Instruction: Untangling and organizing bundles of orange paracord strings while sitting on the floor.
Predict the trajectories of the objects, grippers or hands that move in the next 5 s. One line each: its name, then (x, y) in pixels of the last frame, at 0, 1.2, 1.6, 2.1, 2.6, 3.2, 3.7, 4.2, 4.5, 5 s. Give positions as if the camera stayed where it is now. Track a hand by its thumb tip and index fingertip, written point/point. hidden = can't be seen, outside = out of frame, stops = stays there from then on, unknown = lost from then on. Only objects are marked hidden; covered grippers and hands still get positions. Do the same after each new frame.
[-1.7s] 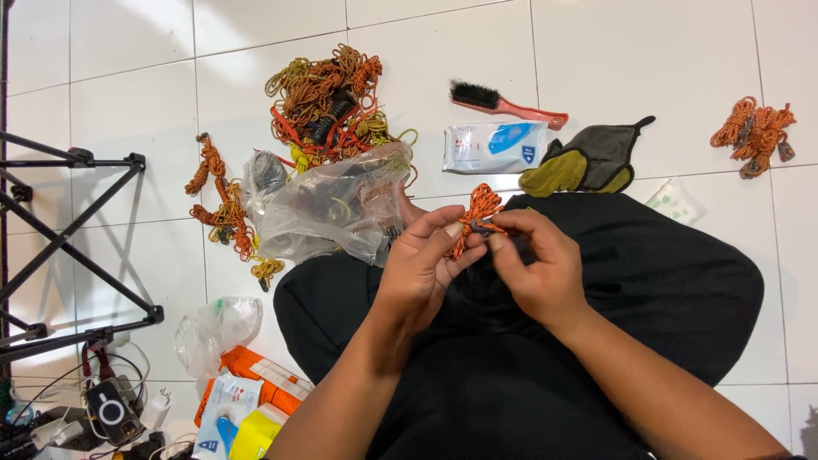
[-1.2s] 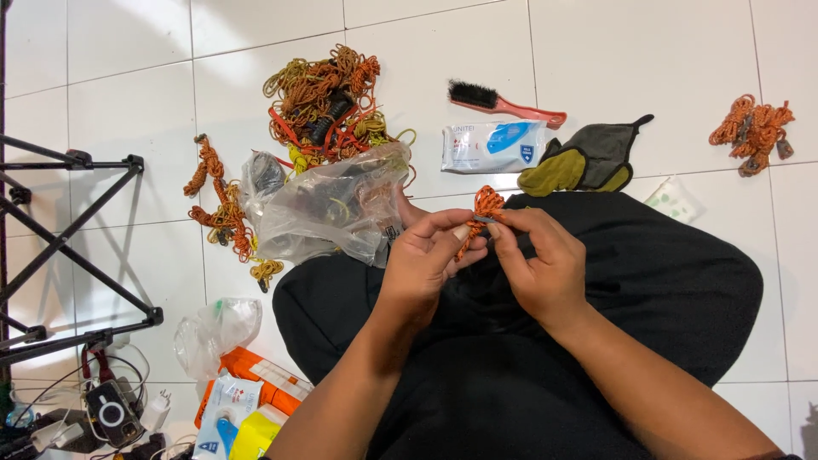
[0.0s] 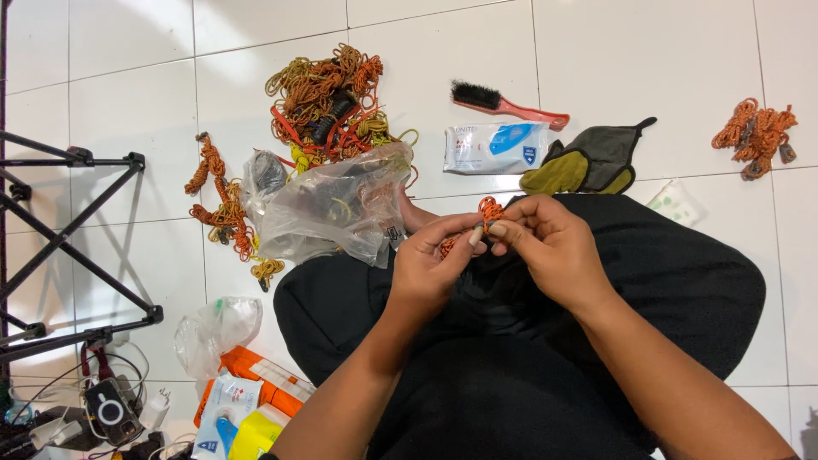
orange paracord bundle with metal tensioner: (483, 224) (481, 232) (464, 228) (463, 235) (469, 234) (474, 250) (474, 238) (490, 242) (499, 239) (473, 251)
left hand: (477, 236)/(478, 218) (481, 238)/(475, 214) (467, 227)/(461, 201) (468, 228)/(472, 213) (472, 236)/(475, 207) (479, 250)/(484, 216) (472, 237)/(475, 215) (494, 255)/(485, 229) (509, 268)/(488, 241) (478, 245)/(487, 229)
right hand: (496, 226)/(500, 218) (502, 224)/(496, 215) (479, 235)/(487, 218) (477, 237)/(489, 242) (483, 250)/(486, 224) (492, 257)/(481, 222) (490, 253)/(490, 238) (495, 235)/(488, 218) (505, 225)/(494, 225) (495, 258)/(489, 229)

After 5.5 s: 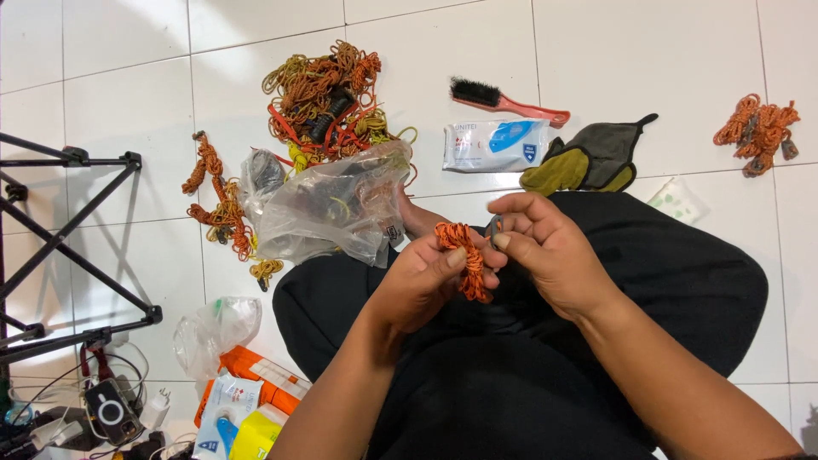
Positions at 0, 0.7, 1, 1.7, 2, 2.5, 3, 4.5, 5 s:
orange paracord bundle with metal tensioner: (467, 259) (465, 261) (468, 262) (467, 223) (483, 224) (493, 236) (496, 242) (498, 228) (488, 223)
left hand: (461, 251)/(479, 238) (468, 266)/(478, 250) (471, 261)/(479, 248) (466, 233)/(462, 206) (477, 239)/(474, 209) (493, 259)/(481, 227) (483, 248)/(477, 235) (499, 248)/(482, 222) (460, 224)/(463, 202)
right hand: (497, 236)/(494, 208) (510, 219)/(498, 229) (542, 210)/(525, 218) (485, 258)/(482, 235) (516, 247)/(507, 226) (493, 244)/(492, 209) (484, 254)/(485, 225) (502, 227)/(502, 218) (500, 241)/(495, 217)

